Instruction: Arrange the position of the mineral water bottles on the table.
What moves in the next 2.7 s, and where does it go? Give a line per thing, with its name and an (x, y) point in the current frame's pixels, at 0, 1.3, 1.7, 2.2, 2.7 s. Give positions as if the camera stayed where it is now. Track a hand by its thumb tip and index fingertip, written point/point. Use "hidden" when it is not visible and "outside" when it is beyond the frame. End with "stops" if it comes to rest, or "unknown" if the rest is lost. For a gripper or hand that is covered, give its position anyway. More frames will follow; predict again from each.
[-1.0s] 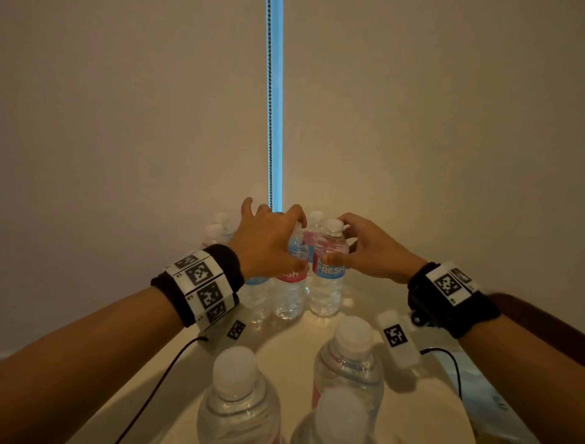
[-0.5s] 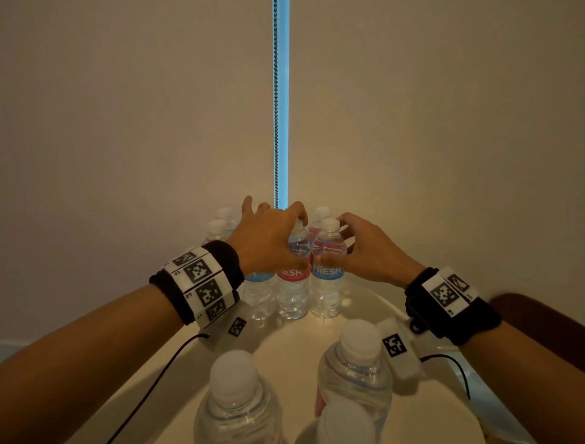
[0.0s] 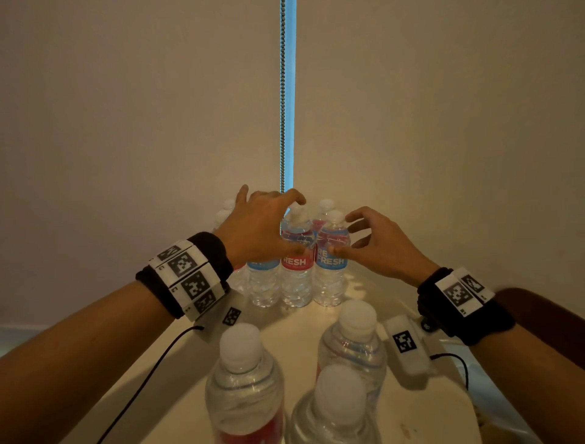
red-label water bottle: (246, 407) (222, 333) (217, 283) (220, 283) (215, 284)
blue-and-red-label water bottle: (352, 366) (316, 321) (266, 281) (257, 281) (256, 282)
left hand: (310, 249)/(304, 203) (232, 344)/(236, 269) (231, 279)/(226, 230) (235, 279)/(232, 229) (218, 287)/(205, 219)
right hand: (329, 247)/(344, 220) (316, 331)/(300, 266) (248, 273)/(249, 224) (239, 273)/(239, 224) (254, 271)/(261, 215)

